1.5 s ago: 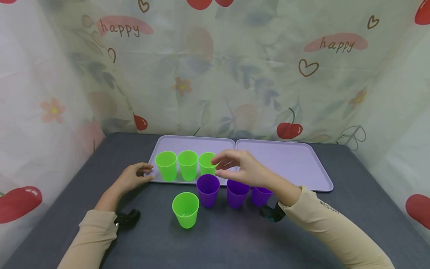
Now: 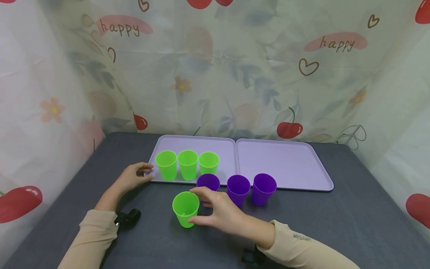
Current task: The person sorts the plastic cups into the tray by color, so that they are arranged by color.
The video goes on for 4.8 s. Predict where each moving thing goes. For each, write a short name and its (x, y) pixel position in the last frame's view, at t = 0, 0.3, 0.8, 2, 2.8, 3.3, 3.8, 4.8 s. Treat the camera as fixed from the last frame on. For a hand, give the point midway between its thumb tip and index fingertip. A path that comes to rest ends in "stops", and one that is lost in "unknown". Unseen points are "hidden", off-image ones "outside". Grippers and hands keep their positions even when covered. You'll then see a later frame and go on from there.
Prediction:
green plastic cup: (186, 208) (186, 208) (186, 209) (209, 191) (227, 175) (237, 166) (243, 159) (243, 153)
right hand: (191, 203) (188, 203) (188, 202) (213, 182) (230, 167) (240, 158) (246, 151) (244, 146)

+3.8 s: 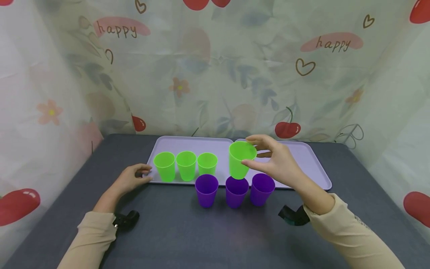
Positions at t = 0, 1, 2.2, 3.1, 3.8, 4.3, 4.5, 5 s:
green plastic cup: (241, 159) (241, 153) (232, 159) (229, 166) stops
right hand: (244, 151) (242, 146) (232, 150) (229, 159) (229, 159) (251, 149) (269, 153) (308, 169)

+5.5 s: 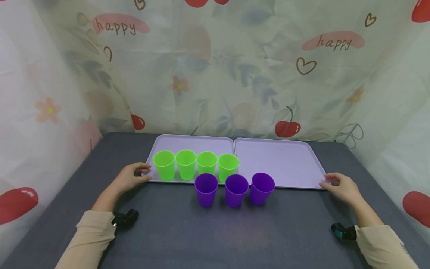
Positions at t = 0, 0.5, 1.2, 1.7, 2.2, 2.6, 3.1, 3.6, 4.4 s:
purple plastic cup: (206, 190) (206, 190) (206, 190) (206, 190) (207, 190) (206, 189) (206, 183) (207, 178) (210, 158)

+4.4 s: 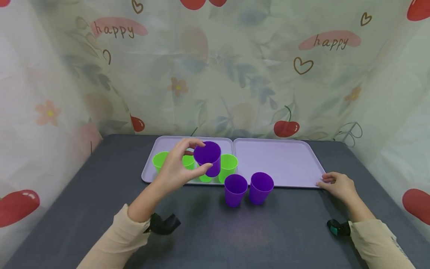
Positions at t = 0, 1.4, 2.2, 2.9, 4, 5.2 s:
purple plastic cup: (208, 158) (249, 152) (253, 162) stops
left hand: (208, 156) (245, 150) (251, 161) (250, 159) (233, 183) (239, 182)

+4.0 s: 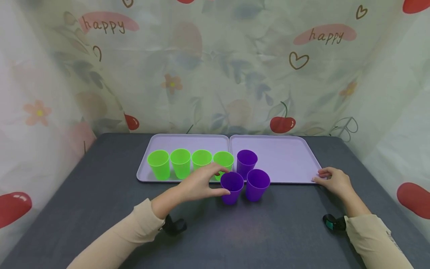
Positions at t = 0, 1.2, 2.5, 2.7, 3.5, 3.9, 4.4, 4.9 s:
purple plastic cup: (232, 188) (232, 188) (233, 179) (234, 174) (242, 162) (248, 154) (257, 149) (265, 148)
left hand: (229, 181) (235, 180) (235, 172) (235, 169) (244, 157) (250, 150) (258, 146) (265, 143)

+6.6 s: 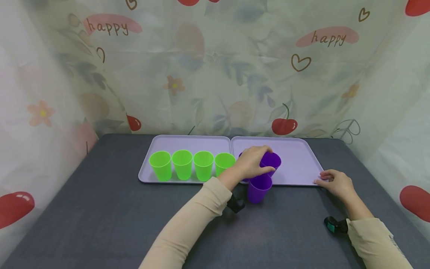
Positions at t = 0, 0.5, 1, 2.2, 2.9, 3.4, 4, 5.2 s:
purple plastic cup: (259, 188) (259, 188) (259, 188) (259, 188) (259, 186) (260, 187) (262, 185) (277, 180)
left hand: (271, 160) (270, 160) (268, 157) (255, 182) (259, 179) (260, 180) (262, 179) (276, 176)

